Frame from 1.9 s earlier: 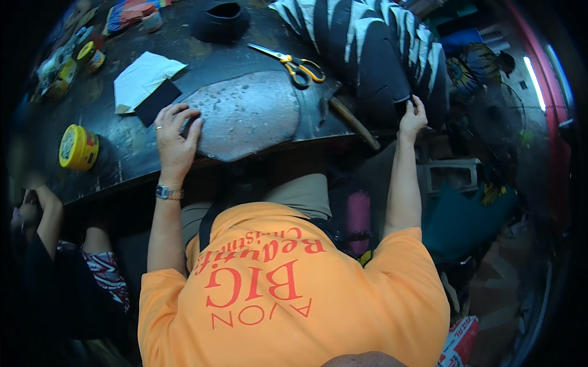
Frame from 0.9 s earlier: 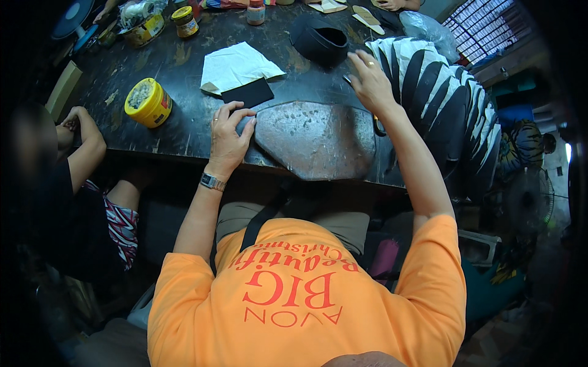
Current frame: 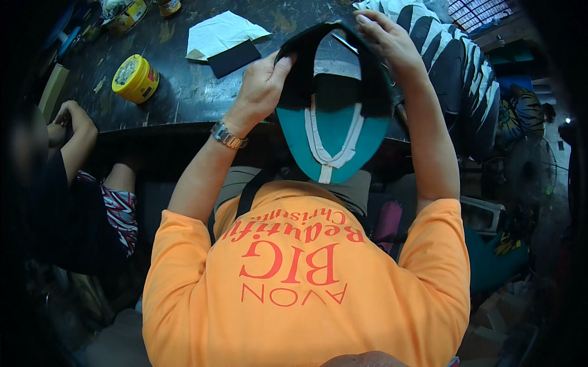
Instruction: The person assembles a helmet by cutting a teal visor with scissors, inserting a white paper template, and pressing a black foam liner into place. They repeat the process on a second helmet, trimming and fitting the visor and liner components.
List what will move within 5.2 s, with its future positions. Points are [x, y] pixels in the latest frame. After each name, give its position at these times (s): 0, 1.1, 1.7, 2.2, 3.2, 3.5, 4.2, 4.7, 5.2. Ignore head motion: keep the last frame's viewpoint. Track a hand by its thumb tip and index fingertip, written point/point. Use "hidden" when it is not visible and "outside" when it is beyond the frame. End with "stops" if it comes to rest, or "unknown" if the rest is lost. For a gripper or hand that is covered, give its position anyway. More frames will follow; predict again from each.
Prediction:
black shoe upper with teal inside: [333, 103] [338, 87] [337, 87] [334, 81] [330, 90] [333, 87] [333, 91] stops
left hand: [290, 59]/[292, 60] [291, 98]/[292, 99] [286, 90]/[286, 90] [289, 87]/[295, 88] [293, 91]/[284, 58] [295, 102]/[300, 97] [304, 97]/[307, 90] stops
right hand: [360, 16]/[354, 10] [296, 113]/[307, 104] [297, 117]/[306, 112] [293, 91]/[303, 88] [317, 93]/[319, 89] [316, 101]/[317, 93] [297, 146]/[291, 118] [296, 150]/[293, 121] [294, 151]/[292, 122]

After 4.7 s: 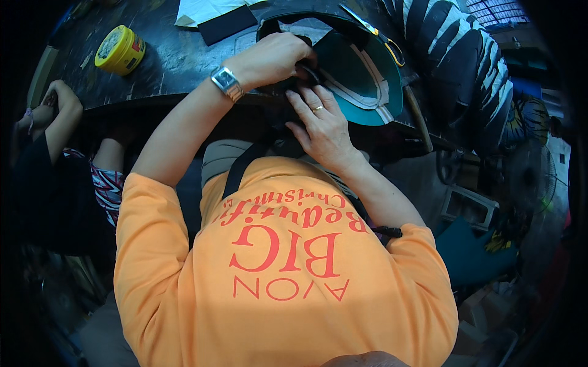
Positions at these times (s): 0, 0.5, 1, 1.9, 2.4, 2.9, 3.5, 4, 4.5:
black shoe upper with teal inside: [338, 64] [337, 66] [326, 77] [320, 83] [333, 76] stops
yellow and black scissors: [378, 33] [378, 33] [378, 33] [380, 77] [344, 129] [353, 130] [353, 132] [352, 131] [353, 136]
left hand: [305, 70]/[309, 62] [300, 69]/[308, 60] [283, 78]/[298, 69] [294, 84]/[300, 73] [306, 75]/[307, 64] [300, 84]/[304, 77] [306, 81]/[311, 72] [302, 90]/[307, 83] [299, 90]/[304, 80]
right hand: [292, 126]/[291, 94] [290, 126]/[290, 95] [426, 58]/[414, 49] [401, 132]/[390, 81] [385, 166]/[352, 137] [390, 142]/[360, 142] [390, 145]/[364, 138] [383, 147]/[361, 137] [368, 160]/[359, 140]

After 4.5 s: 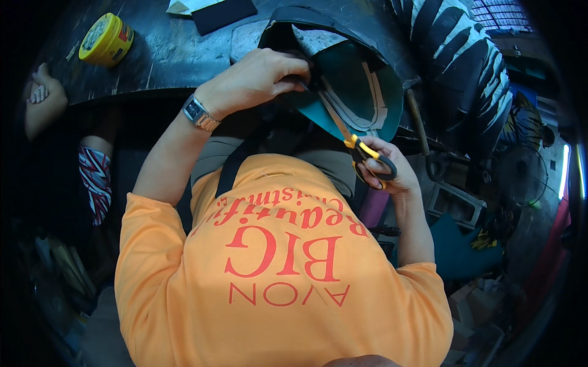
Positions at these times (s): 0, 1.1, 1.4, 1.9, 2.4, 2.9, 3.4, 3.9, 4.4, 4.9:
black shoe upper with teal inside: [335, 73] [329, 78] [324, 82] [321, 88] [319, 88] [321, 84] [316, 85] [315, 81] stops
yellow and black scissors: [353, 142] [384, 27] [384, 28] [368, 34] [360, 38] [358, 31] [351, 30] [391, 106] [373, 111] [370, 116]
left hand: [297, 88]/[303, 77] [345, 43]/[368, 31] [346, 52]/[371, 44] [351, 64]/[353, 59] [334, 68]/[341, 62] [333, 65]/[347, 58] [328, 71]/[337, 65] [332, 68]/[338, 61] [343, 52]/[344, 50] [349, 54]/[349, 50]
right hand: [364, 164]/[355, 141] [368, 40]/[371, 28] [368, 43]/[368, 29] [360, 62]/[366, 36] [357, 63]/[361, 42] [357, 58]/[361, 36] [353, 54]/[359, 33] [377, 134]/[397, 108] [378, 143]/[388, 115] [367, 141]/[379, 118]

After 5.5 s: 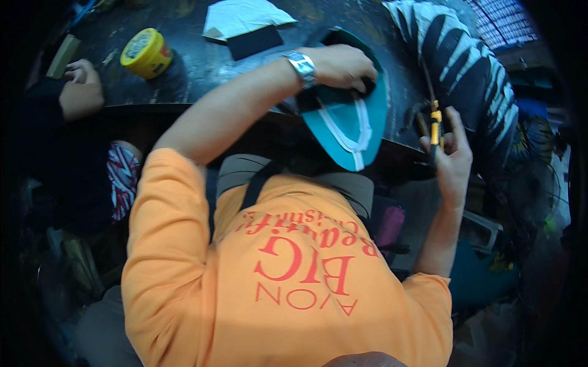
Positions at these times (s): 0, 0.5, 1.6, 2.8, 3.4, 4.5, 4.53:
yellow and black scissors: [435, 115] [391, 48] stops
white cloth lining with black tongue: [248, 25] [246, 21] [254, 109] [340, 161] [338, 173] [342, 180] [343, 180]
left hand: [360, 88]/[370, 80] [253, 53]/[253, 42] [249, 58]/[265, 37] [342, 145]/[342, 120] [348, 158]/[346, 146] [328, 168]/[340, 152] [329, 168]/[341, 153]
right hand: [424, 141]/[447, 112] [392, 59]/[399, 44] [378, 66]/[394, 10] [384, 128]/[380, 113] [377, 138]/[374, 133] [373, 96]/[383, 81] [368, 91]/[378, 75]

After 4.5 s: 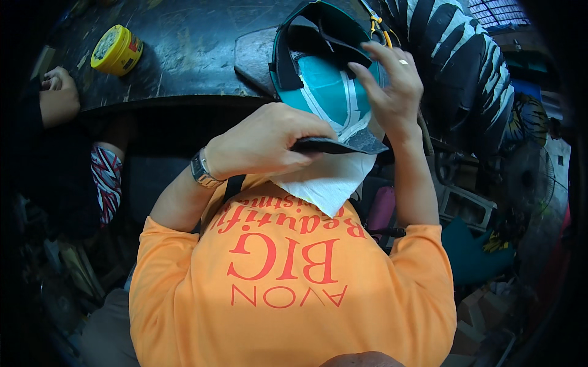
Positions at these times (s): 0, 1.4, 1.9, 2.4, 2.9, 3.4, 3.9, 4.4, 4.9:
black shoe upper with teal inside: [325, 66] [325, 66] [325, 66] [333, 52] stops
white cloth lining with black tongue: [331, 165] [336, 120] [343, 104] [333, 100] [327, 97] [323, 96] stops
left hand: [315, 154]/[327, 136] [332, 99]/[341, 77] [317, 100]/[320, 54] [311, 87]/[320, 79] [303, 74]/[309, 64] [304, 66]/[309, 58] stops
right hand: [355, 68]/[365, 51] [425, 101]/[401, 70] [384, 95]/[384, 81] [363, 80]/[352, 64] [363, 85]/[350, 67] [363, 90]/[352, 70] [365, 89]/[353, 68] [363, 88]/[353, 68] [360, 84]/[352, 68]

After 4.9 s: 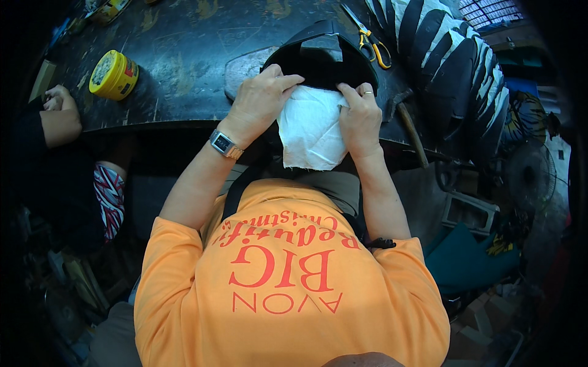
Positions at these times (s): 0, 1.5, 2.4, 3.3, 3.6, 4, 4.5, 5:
black shoe upper with teal inside: [320, 73] [326, 76] [327, 76] [309, 81] [269, 95] [257, 100] [317, 82] [317, 80]
white cloth lining with black tongue: [314, 113] [334, 118] [338, 118] [323, 130] [198, 144] [190, 145] [318, 128] [306, 119]
left hand: [294, 88]/[298, 78] [319, 93]/[327, 76] [329, 107]/[334, 81] [336, 99]/[330, 67] [228, 89]/[259, 62] [232, 111]/[257, 85] [330, 97]/[332, 67] [319, 73]/[320, 60]
right hand: [350, 101]/[341, 85] [366, 99]/[379, 87] [363, 84]/[374, 78] [354, 109]/[352, 87] [264, 179]/[252, 135] [257, 181]/[241, 146] [374, 94]/[373, 72] [344, 94]/[350, 63]

